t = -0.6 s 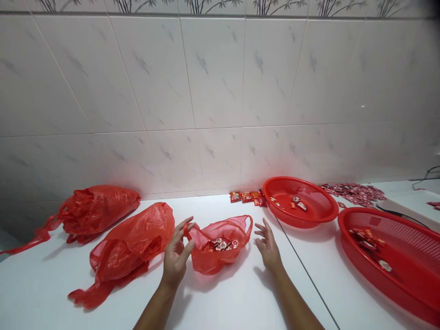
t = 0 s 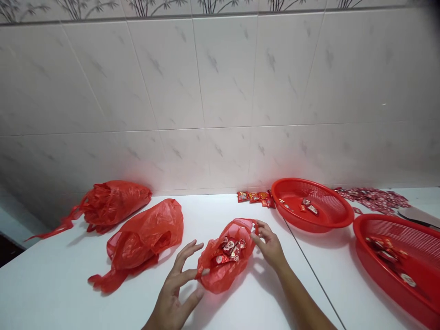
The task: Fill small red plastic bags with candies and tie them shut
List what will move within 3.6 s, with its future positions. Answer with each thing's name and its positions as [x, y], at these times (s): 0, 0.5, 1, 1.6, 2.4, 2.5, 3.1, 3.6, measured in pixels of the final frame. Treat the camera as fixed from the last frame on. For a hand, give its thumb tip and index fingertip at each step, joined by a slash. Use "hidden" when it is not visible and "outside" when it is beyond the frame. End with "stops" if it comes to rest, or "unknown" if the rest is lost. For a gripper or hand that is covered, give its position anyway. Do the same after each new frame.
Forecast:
small red plastic bag with candies: [226, 256] [213, 256] [242, 254] [241, 263] [248, 271] [246, 273] [238, 284] [235, 283]
left hand: [202, 289]/[206, 275] [171, 234]/[168, 217] [203, 228]/[197, 209] [225, 248]/[240, 243] [235, 264]/[226, 226] [233, 259]/[231, 231] [224, 250]/[235, 250] [209, 251]/[213, 248]
right hand: [252, 234]/[251, 234] [257, 207]/[251, 208] [245, 215]/[237, 205] [230, 247]/[240, 251] [229, 243]/[232, 260] [239, 256]/[230, 263] [233, 259]/[218, 265] [230, 259]/[231, 268]

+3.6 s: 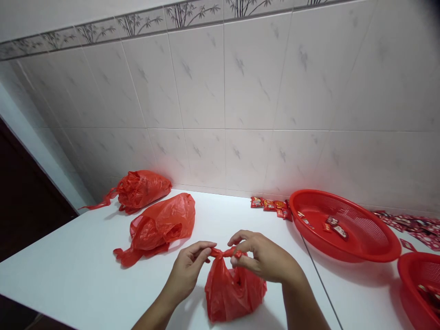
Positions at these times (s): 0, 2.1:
small red plastic bag with candies: [234, 288] [245, 304]
left hand: [213, 248]/[218, 247] [239, 277]/[239, 273]
right hand: [232, 262]/[232, 272] [209, 285]/[220, 294]

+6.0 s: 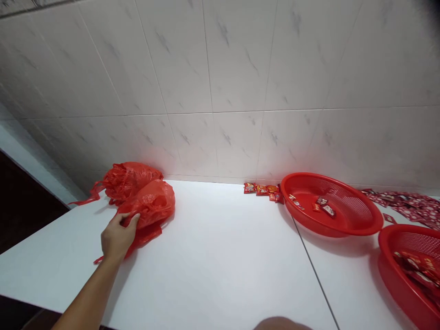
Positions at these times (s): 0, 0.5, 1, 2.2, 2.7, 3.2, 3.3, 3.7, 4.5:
red plastic bag holding spare bags: [148, 209] [148, 215] [154, 219] [156, 203] stops
small red plastic bag: hidden hidden hidden [194, 243] [232, 236] [236, 223] [234, 224] [231, 223] [240, 223]
left hand: [136, 213]/[131, 217] [158, 239]/[154, 243] [162, 240]/[164, 242] [179, 277]/[189, 256] [222, 266]/[231, 240] [214, 236]/[219, 229] [211, 232]/[217, 226] [210, 231]/[213, 222] [209, 229]/[208, 218]

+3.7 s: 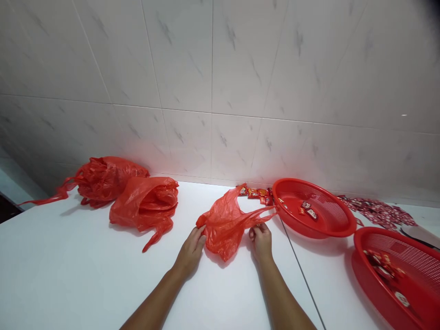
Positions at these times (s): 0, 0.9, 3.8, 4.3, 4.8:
small red plastic bag: [225, 226] [237, 227] [222, 242] [212, 251] [213, 256]
left hand: [204, 235]/[207, 225] [203, 234]/[201, 221] [213, 270]/[228, 251] [197, 272]/[207, 235] [200, 281]/[206, 237]
right hand: [252, 224]/[253, 224] [249, 236]/[245, 243] [219, 255]/[221, 258] [221, 271]/[223, 236] [218, 271]/[224, 244]

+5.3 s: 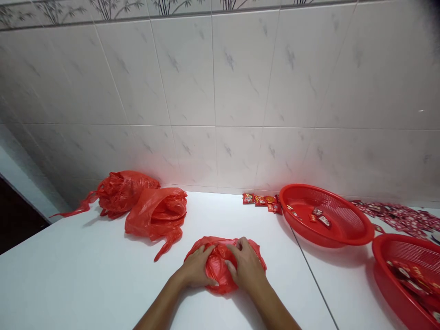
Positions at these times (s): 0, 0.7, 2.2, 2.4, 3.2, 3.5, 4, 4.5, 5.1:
small red plastic bag: [223, 261] [229, 253] [232, 252] [234, 253] [236, 250] [238, 251] [238, 251] [235, 256] [236, 252]
round red plastic basket: [325, 215] [325, 215] [325, 215] [325, 215] [321, 210] [319, 209] [279, 192] [237, 199] [250, 195]
bunch of wrapped candies: [319, 217] [319, 217] [319, 217] [319, 217] [319, 217] [312, 211] [278, 205] [236, 225] [228, 248]
left hand: [213, 286]/[215, 244] [225, 271]/[223, 243] [223, 266]/[226, 240] [222, 264]/[225, 239] [221, 259]/[223, 237] [221, 258]/[224, 237] [222, 259]/[224, 235] stops
right hand: [232, 262]/[227, 250] [228, 267]/[237, 233] [237, 262]/[238, 236] [255, 233]/[252, 230] [319, 231]/[317, 231] [312, 232]/[314, 233] [287, 225]/[287, 229] [266, 231]/[264, 233] [277, 230]/[278, 231]

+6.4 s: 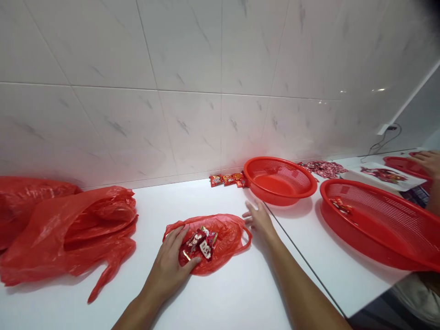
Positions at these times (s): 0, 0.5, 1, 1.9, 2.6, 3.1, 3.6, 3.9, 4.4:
small red plastic bag: [209, 243] [206, 247] [200, 245] [182, 242] [185, 219] [202, 241] [206, 248] [198, 243] [206, 248]
left hand: [194, 254]/[187, 228] [174, 241]/[163, 231] [122, 241]/[133, 218] [144, 251]/[142, 221] [136, 197]/[130, 171] [178, 200]/[180, 175] [179, 206]/[179, 183] [189, 215]/[188, 221] [200, 223]/[207, 200]
right hand: [247, 203]/[253, 202] [239, 239]/[247, 237] [256, 215]/[251, 216] [199, 217]/[195, 181] [217, 197]/[214, 167] [195, 210]/[196, 188] [187, 199]/[193, 227] [196, 186]/[191, 207] [203, 218]/[194, 222]

